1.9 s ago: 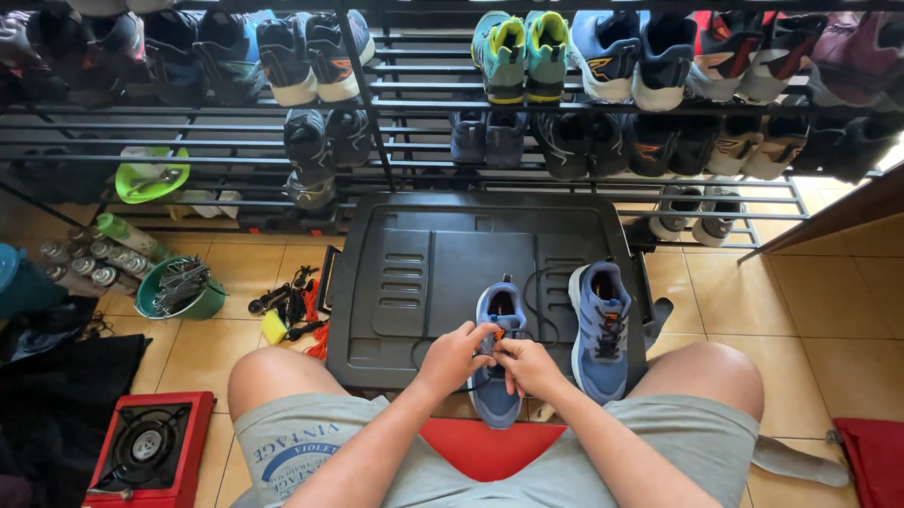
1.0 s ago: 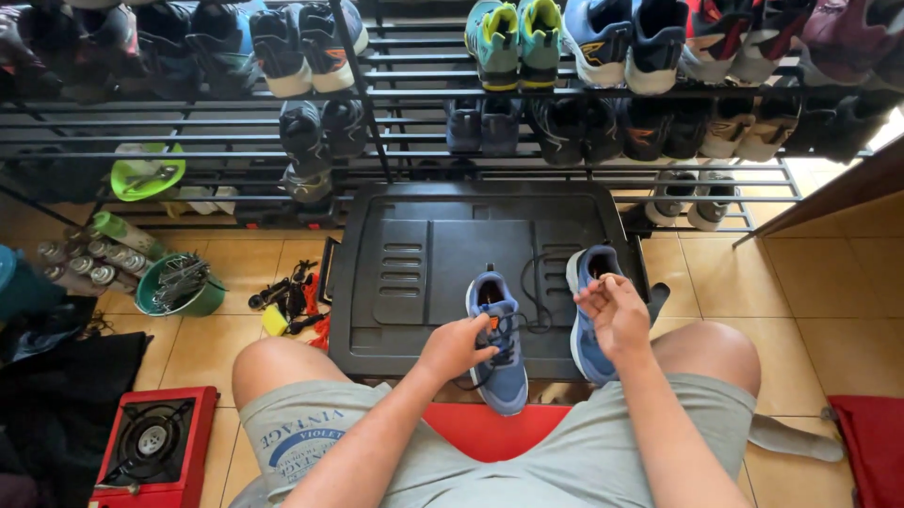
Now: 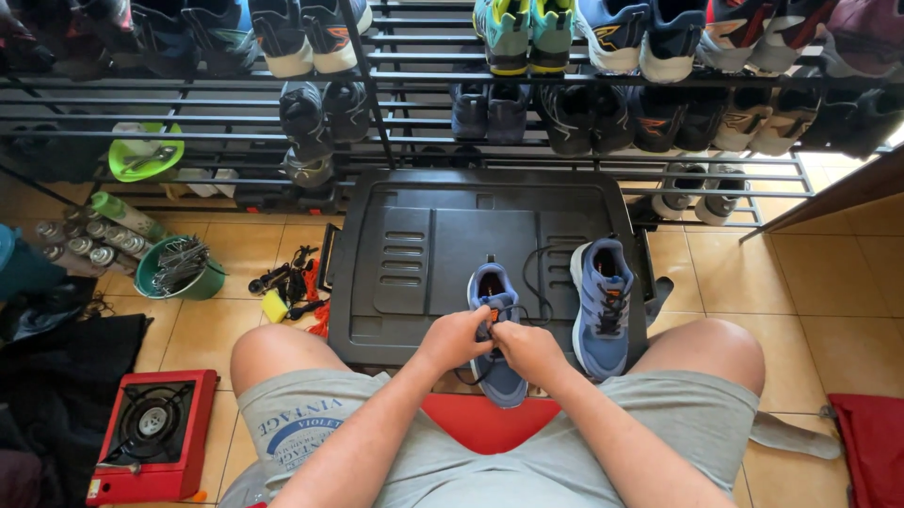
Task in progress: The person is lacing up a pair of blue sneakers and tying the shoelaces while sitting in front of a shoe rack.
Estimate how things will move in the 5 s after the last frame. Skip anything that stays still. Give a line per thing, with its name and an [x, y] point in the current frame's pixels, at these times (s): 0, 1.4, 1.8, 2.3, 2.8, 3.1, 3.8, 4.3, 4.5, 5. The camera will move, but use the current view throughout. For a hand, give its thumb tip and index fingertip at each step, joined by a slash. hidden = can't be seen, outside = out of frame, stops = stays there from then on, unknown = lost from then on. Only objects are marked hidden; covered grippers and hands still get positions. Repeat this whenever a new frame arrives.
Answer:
blue sneaker: [496, 334] [497, 331] [494, 327] [499, 323] [499, 324] [498, 325] [498, 325] [500, 324] [500, 325] [499, 314]
black shoelace: [503, 333] [505, 330] [520, 318] [524, 316] [520, 328] [512, 323] [499, 326] stops
left hand: [495, 345]/[485, 326] [493, 340]/[485, 324] [495, 333]/[482, 320] [500, 353]/[489, 319] [514, 326]/[507, 320] [489, 298]/[482, 320] [394, 278]/[345, 265] [510, 356]/[479, 282] [498, 356]/[482, 283] [489, 319]/[481, 312]
right hand: [502, 342]/[501, 341] [505, 333]/[506, 334] [536, 311]/[540, 310] [546, 305]/[545, 310] [529, 330]/[531, 337] [537, 313]/[542, 324] [555, 295]/[560, 301] [526, 322]/[525, 322] [526, 314]/[526, 317] [523, 311]/[521, 319]

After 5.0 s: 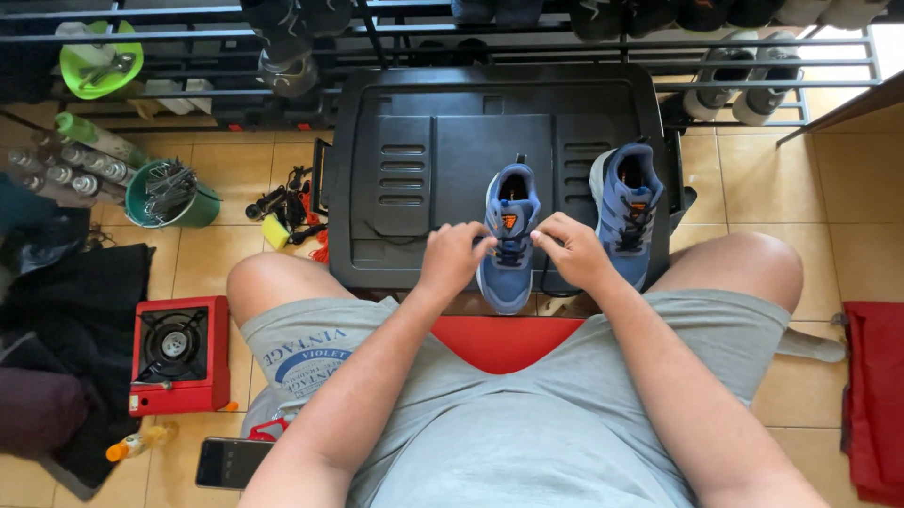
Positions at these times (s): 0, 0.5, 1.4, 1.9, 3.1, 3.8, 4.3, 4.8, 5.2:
left hand: [497, 243]/[488, 235] [485, 223]/[481, 241] [449, 227]/[442, 228] [510, 254]/[514, 242] [512, 249]/[503, 247] [512, 243]/[505, 244] [519, 258]/[512, 256] [528, 242]/[527, 246] [516, 236]/[514, 230]
right hand: [535, 234]/[532, 242] [535, 233]/[528, 241] [568, 231]/[570, 237] [524, 272]/[536, 266] [588, 203]/[580, 212] [517, 240]/[520, 238] [562, 203]/[554, 204] [555, 216]/[548, 224] [519, 248]/[519, 257]

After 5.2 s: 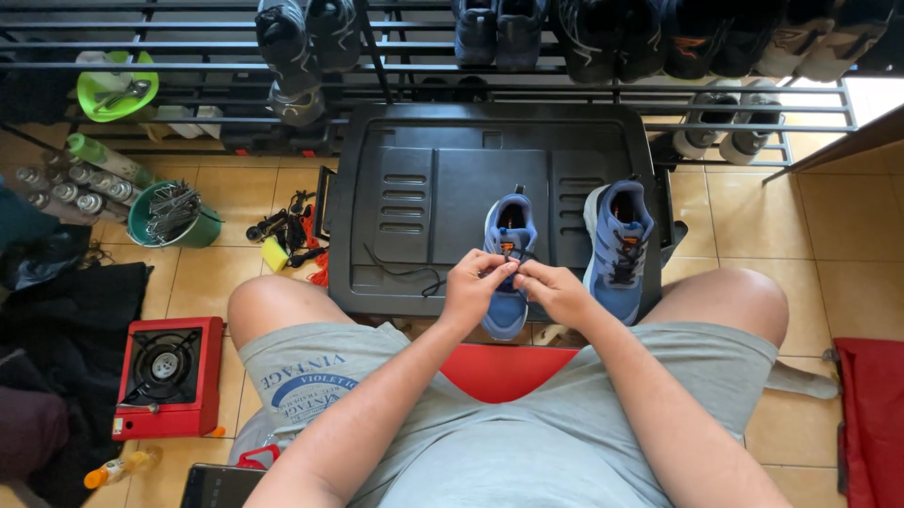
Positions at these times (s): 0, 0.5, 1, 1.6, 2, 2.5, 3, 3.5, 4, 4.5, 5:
left hand: [514, 265]/[512, 259] [454, 226]/[451, 226] [520, 258]/[525, 250] [518, 255]/[514, 248] [519, 261]/[520, 255] [520, 263]/[520, 258] [505, 243]/[502, 245] [329, 212]/[324, 210] [517, 270]/[516, 254] [471, 240]/[471, 240] [438, 209]/[448, 212]
right hand: [516, 277]/[516, 286] [572, 278]/[574, 296] [531, 268]/[526, 246] [543, 262]/[543, 263] [533, 263]/[539, 268] [533, 265]/[537, 266] [532, 259]/[529, 255] [541, 263]/[537, 263] [540, 264]/[533, 264] [539, 261]/[536, 265] [521, 275]/[522, 276]

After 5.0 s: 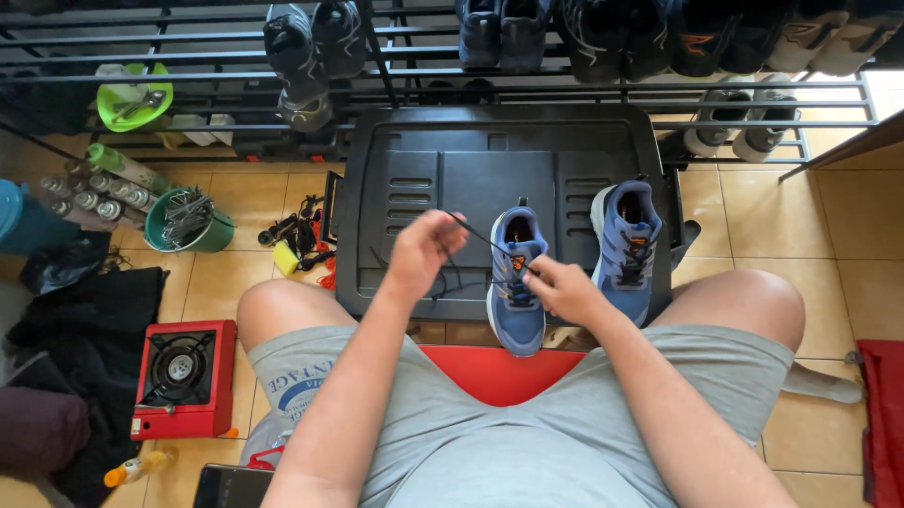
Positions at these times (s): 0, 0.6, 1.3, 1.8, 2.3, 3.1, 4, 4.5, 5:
black shoelace: [508, 278] [526, 286] [512, 286] [505, 278] [516, 287] [515, 282] [520, 297] [521, 289] [510, 287]
left hand: [441, 213]/[451, 217] [517, 297]/[502, 284] [489, 263]/[485, 275] [407, 217]/[408, 237] [440, 245]/[440, 249] [479, 271]/[473, 270] [515, 294]/[504, 294] [494, 276]/[482, 290] [400, 212]/[399, 237]
right hand: [526, 278]/[528, 279] [594, 242]/[620, 224] [502, 291]/[505, 285] [544, 298]/[551, 296] [536, 280]/[538, 282] [547, 271]/[549, 285] [526, 291]/[538, 298] [564, 268]/[569, 281] [530, 301]/[528, 311]

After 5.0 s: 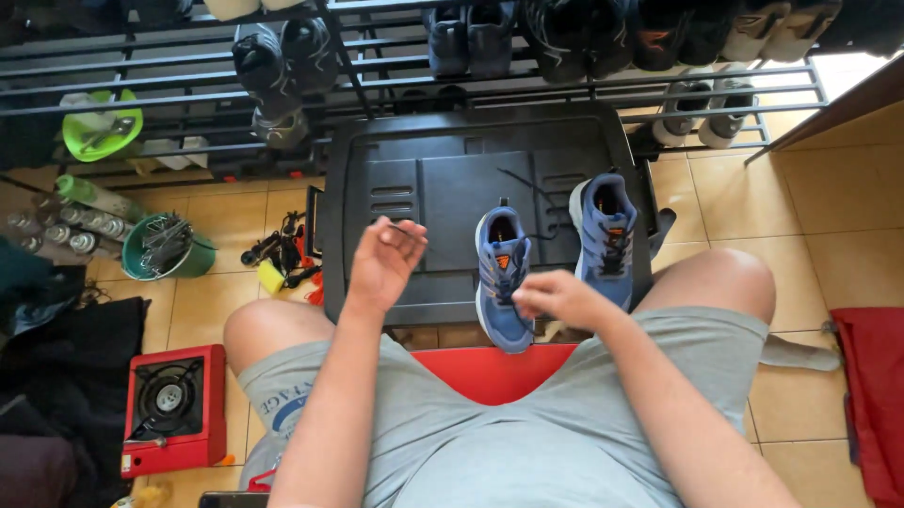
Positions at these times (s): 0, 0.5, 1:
left hand: [384, 219]/[384, 243] [465, 263]/[465, 247] [481, 276]/[478, 273]
right hand: [518, 296]/[517, 306] [515, 270]/[508, 265] [507, 275]/[501, 271]

